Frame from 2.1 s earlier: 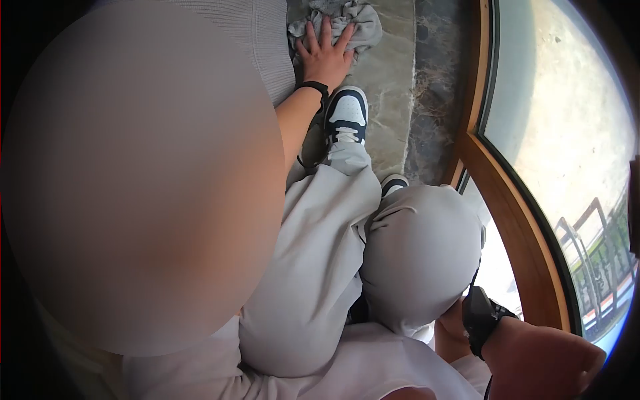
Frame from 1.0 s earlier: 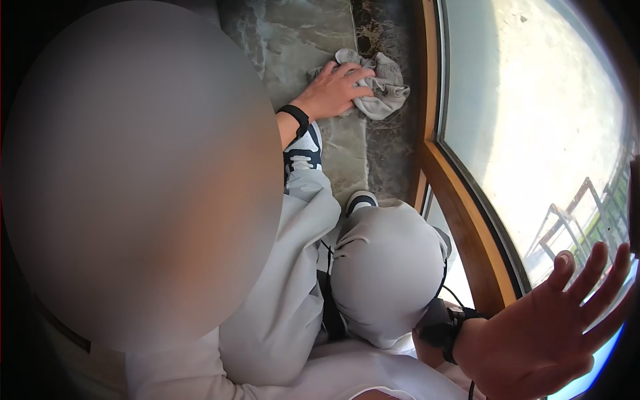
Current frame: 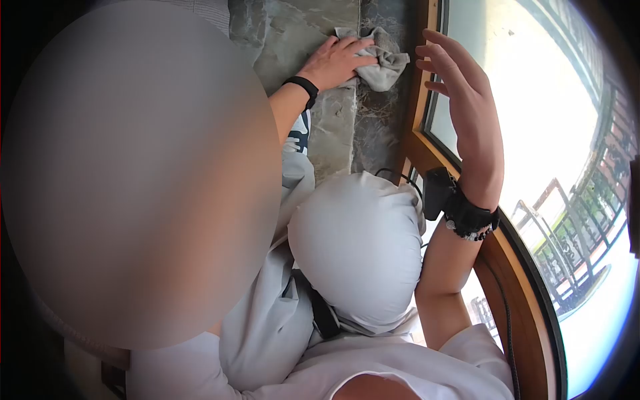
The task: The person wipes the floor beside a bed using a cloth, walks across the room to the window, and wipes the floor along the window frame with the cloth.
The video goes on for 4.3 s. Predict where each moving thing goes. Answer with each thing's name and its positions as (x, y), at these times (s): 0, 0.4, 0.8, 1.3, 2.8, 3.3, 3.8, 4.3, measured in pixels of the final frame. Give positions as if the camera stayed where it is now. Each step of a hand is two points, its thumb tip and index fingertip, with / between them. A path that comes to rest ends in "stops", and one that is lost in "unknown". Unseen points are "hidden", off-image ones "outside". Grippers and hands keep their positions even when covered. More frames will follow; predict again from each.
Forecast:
gray cleaning cloth: (370, 58) (355, 61) (351, 107) (342, 51) hidden (295, 100) (311, 58) (375, 120)
left hand: (351, 67)/(376, 60) (337, 75)/(365, 61) (328, 117)/(356, 112) (322, 50)/(345, 42) unknown
right hand: (435, 45)/(425, 33) (369, 60)/(372, 43) (360, 107)/(367, 96) (359, 42)/(362, 37) unknown

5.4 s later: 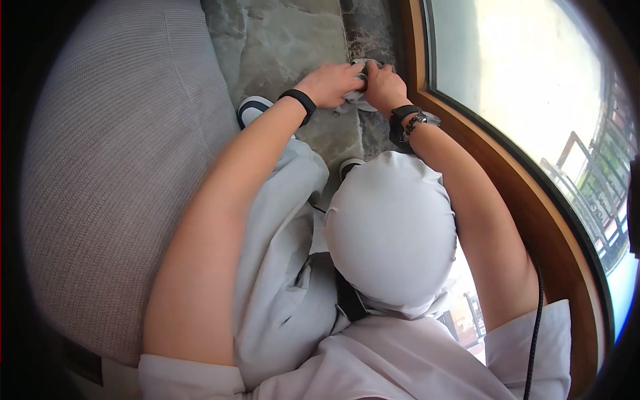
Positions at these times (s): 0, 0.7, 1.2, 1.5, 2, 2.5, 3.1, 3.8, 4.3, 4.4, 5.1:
gray cleaning cloth: (360, 86) (340, 98) (337, 93) (328, 91) (334, 87) (343, 124) (356, 184) outside outside outside outside
left hand: (342, 96)/(360, 87) (125, 18)/outside unknown
right hand: (368, 84)/(372, 71) (369, 95)/(375, 78) (369, 89)/(372, 73) (355, 85)/(356, 66) (361, 85)/(361, 66) (369, 158)/(373, 139) (384, 240)/(387, 213) outside outside outside outside

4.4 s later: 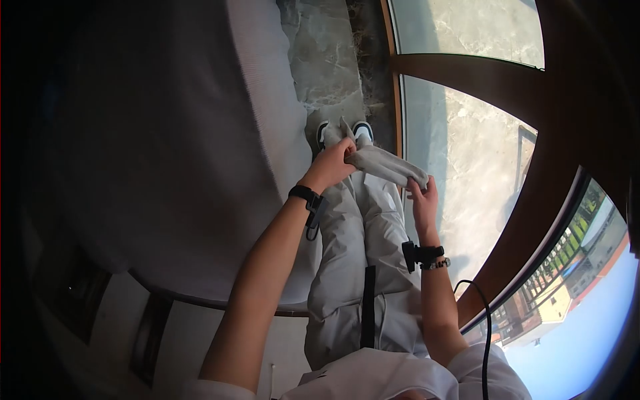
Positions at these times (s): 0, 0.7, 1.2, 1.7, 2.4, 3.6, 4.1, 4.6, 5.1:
gray cleaning cloth: (383, 163) (344, 102) (342, 71) (324, 50) (320, 38) (323, 63) (326, 86) (326, 94) (348, 65)
left hand: (354, 168)/(351, 154) (315, 109)/(312, 86) (349, 84)/(340, 56) (326, 55)/(323, 41) (325, 47)/(323, 36) (316, 72)/(322, 63) (321, 92)/(323, 84) (321, 101)/(323, 91) (344, 74)/(342, 63)
right hand: (412, 176)/(413, 173) (373, 96)/(372, 92) (353, 66)/(347, 71) (357, 66)/(359, 60) (371, 86)/(376, 72) (340, 76)/(339, 67) (335, 94)/(330, 83) (333, 97)/(329, 93) (356, 72)/(352, 66)

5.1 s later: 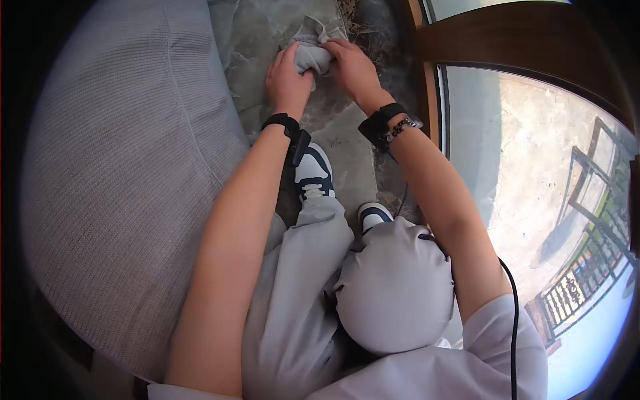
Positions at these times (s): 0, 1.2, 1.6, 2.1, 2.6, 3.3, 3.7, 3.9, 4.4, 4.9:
gray cleaning cloth: (313, 51) (376, 72) (371, 116) (374, 117) (372, 121) (386, 30) (396, 74) (402, 98) (388, 143) (385, 63)
left hand: (306, 74)/(298, 48) (362, 86)/(376, 66) (359, 131)/(364, 110) (364, 132)/(368, 111) (363, 134)/(367, 111) (393, 42)/(399, 33) (403, 84)/(410, 80) (404, 110)/(411, 107) (379, 138)/(399, 132) (376, 72)/(393, 54)
right hand: (334, 67)/(321, 52) (383, 93)/(382, 70) (376, 128)/(372, 115) (377, 130)/(374, 108) (376, 132)/(377, 111) (395, 59)/(401, 45) (399, 100)/(408, 93) (402, 124)/(407, 120) (388, 149)/(396, 147) (389, 71)/(391, 62)

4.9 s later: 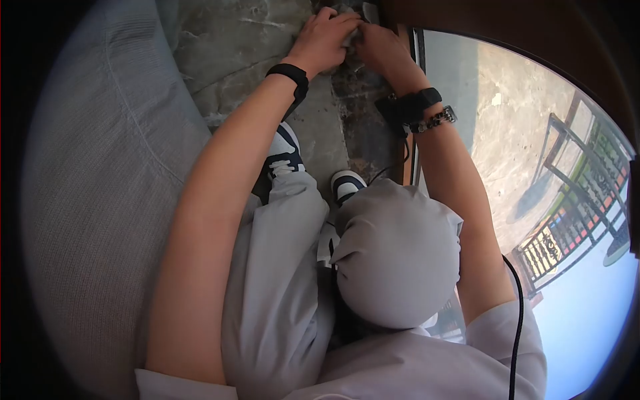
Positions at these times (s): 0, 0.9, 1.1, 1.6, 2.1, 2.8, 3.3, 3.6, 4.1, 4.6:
gray cleaning cloth: (350, 32) (333, 118) (334, 142) (324, 78) (283, 26) (294, 163) (253, 75) (215, 93) (276, 159) (286, 101)
left hand: (340, 42)/(361, 22) (319, 132)/(335, 105) (318, 150)/(334, 128) (304, 92)/(326, 66) (277, 35)/(287, 12) (283, 180)/(288, 164) (236, 96)/(249, 73) (213, 107)/(208, 96) (292, 181)/(275, 161) (273, 119)/(277, 101)
right hand: (355, 41)/(357, 31) (341, 120)/(340, 108) (343, 138)/(339, 129) (333, 86)/(333, 81) (300, 28)/(300, 20) (302, 169)/(301, 165) (271, 91)/(260, 81) (226, 105)/(214, 95) (297, 164)/(278, 162) (302, 112)/(287, 103)

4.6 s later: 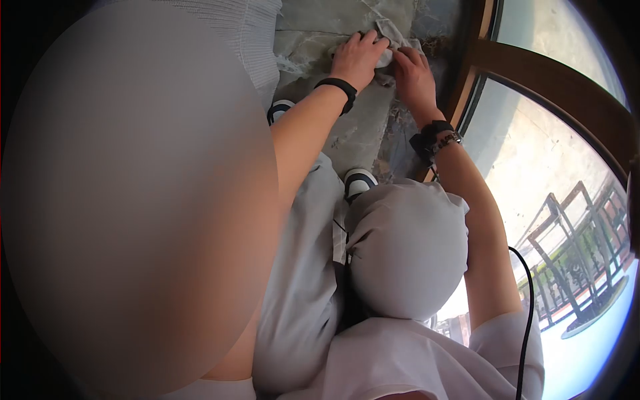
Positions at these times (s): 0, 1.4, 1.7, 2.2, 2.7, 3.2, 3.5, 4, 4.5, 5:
gray cleaning cloth: (388, 52) (432, 85) (408, 131) (440, 63) (405, 118) (407, 106) (406, 35) (378, 90) (382, 101) (364, 106)
left hand: (367, 60)/(382, 47) (418, 93)/(432, 86) (398, 133)/(411, 132) (424, 68)/(442, 61) (392, 120)/(405, 118) (393, 106)/(408, 105) (389, 35)/(406, 32) (360, 87)/(376, 86) (365, 101)/(381, 95) (465, 28)/(468, 30)
right hand: (395, 67)/(388, 54) (440, 99)/(441, 85) (417, 146)/(419, 130) (446, 79)/(449, 64) (416, 129)/(413, 117) (417, 120)/(416, 106) (420, 51)/(416, 37) (392, 104)/(384, 95) (398, 102)/(385, 92) (387, 124)/(382, 110)

